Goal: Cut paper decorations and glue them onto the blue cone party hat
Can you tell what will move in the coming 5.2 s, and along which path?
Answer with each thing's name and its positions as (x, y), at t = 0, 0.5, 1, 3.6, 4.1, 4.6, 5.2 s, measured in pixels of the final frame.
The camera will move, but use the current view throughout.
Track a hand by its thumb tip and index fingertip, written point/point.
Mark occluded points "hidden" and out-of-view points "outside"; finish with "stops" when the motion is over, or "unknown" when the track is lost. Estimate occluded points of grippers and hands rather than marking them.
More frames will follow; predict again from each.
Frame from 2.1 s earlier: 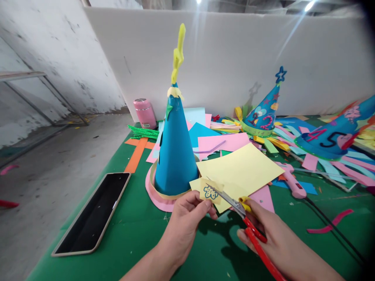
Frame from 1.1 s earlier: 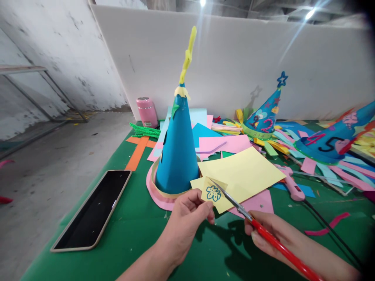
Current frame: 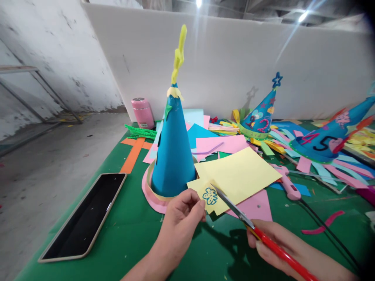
red and yellow handled scissors: (251, 225) (251, 225) (254, 228) (251, 233) stops
small yellow paper with blue flower drawing: (210, 196) (210, 196) (205, 193) (201, 202) stops
left hand: (204, 199)/(203, 213) (204, 199)/(201, 212) (201, 196)/(196, 208) (202, 196)/(200, 205) stops
right hand: (255, 239)/(251, 247) (257, 242)/(254, 248) (258, 247)/(262, 259) (258, 257)/(261, 262) (257, 262)/(261, 265) (255, 259)/(260, 262) (255, 264)/(261, 264)

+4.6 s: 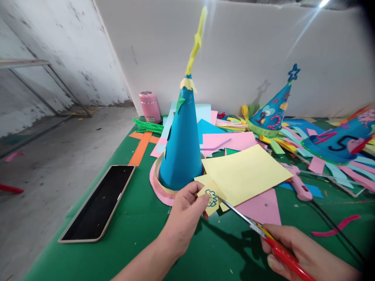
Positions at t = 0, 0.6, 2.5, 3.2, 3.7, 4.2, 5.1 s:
red and yellow handled scissors: (260, 230) (259, 230) (258, 228) (261, 238) (266, 231) (258, 224) (256, 221)
small yellow paper with blue flower drawing: (210, 198) (210, 198) (215, 197) (216, 201) (223, 191) (221, 184) (218, 188)
left hand: (214, 193)/(212, 201) (212, 193)/(210, 200) (215, 194)/(212, 206) (218, 196)/(220, 198) (232, 184)/(229, 191) (229, 180)/(226, 178) (224, 182)/(219, 187)
right hand: (263, 255)/(268, 258) (262, 260)/(268, 261) (267, 249)/(262, 262) (274, 265)/(262, 264) (283, 255)/(269, 264) (274, 243)/(257, 251) (269, 244)/(255, 246)

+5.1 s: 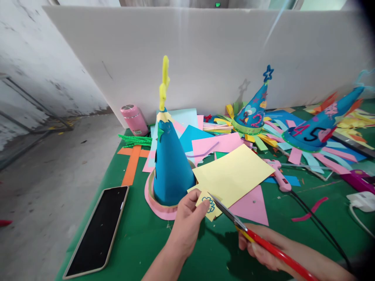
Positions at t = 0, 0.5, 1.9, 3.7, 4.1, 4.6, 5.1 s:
left hand: (213, 198)/(209, 203) (213, 199)/(213, 203) (217, 202)/(214, 211) (213, 200)/(215, 204) (212, 201)/(213, 208) (211, 204)/(211, 210) (212, 199)/(211, 204)

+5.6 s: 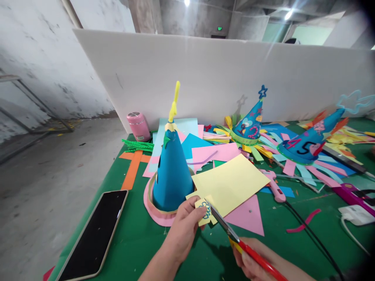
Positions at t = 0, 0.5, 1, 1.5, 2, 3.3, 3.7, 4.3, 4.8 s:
red and yellow handled scissors: (236, 238) (239, 239) (239, 240) (238, 238) (237, 238) (241, 240) (243, 243) (243, 240) (236, 238)
left hand: (209, 207)/(208, 210) (209, 212)/(208, 215) (208, 214)/(207, 215) (210, 209)/(210, 209) (210, 208)/(210, 209) (208, 208)/(204, 218) (211, 212)/(205, 222) (209, 204)/(208, 208) (209, 204)/(209, 210)
right hand: (240, 252)/(245, 267) (247, 252)/(253, 267) (253, 250)/(260, 267) (246, 249)/(253, 273) (242, 254)/(248, 270) (253, 241)/(254, 276) (254, 254)/outside (251, 257)/(248, 270) (247, 253)/(245, 277)

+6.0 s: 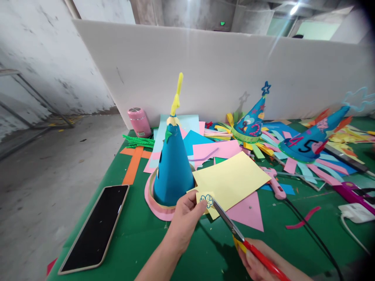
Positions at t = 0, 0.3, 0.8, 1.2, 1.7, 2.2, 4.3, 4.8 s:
right hand: (249, 254)/(248, 268) (246, 258)/(243, 267) (242, 259)/(246, 271) (243, 255)/(246, 273) (245, 252)/(248, 272) (247, 235)/(245, 259) unknown

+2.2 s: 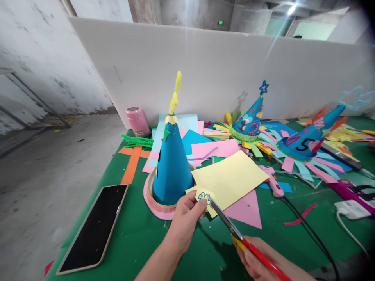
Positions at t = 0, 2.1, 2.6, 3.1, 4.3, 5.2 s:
left hand: (207, 199)/(208, 202) (208, 196)/(209, 203) (209, 196)/(207, 204) (209, 197)/(208, 204) (211, 199)/(207, 208) (209, 196)/(202, 208)

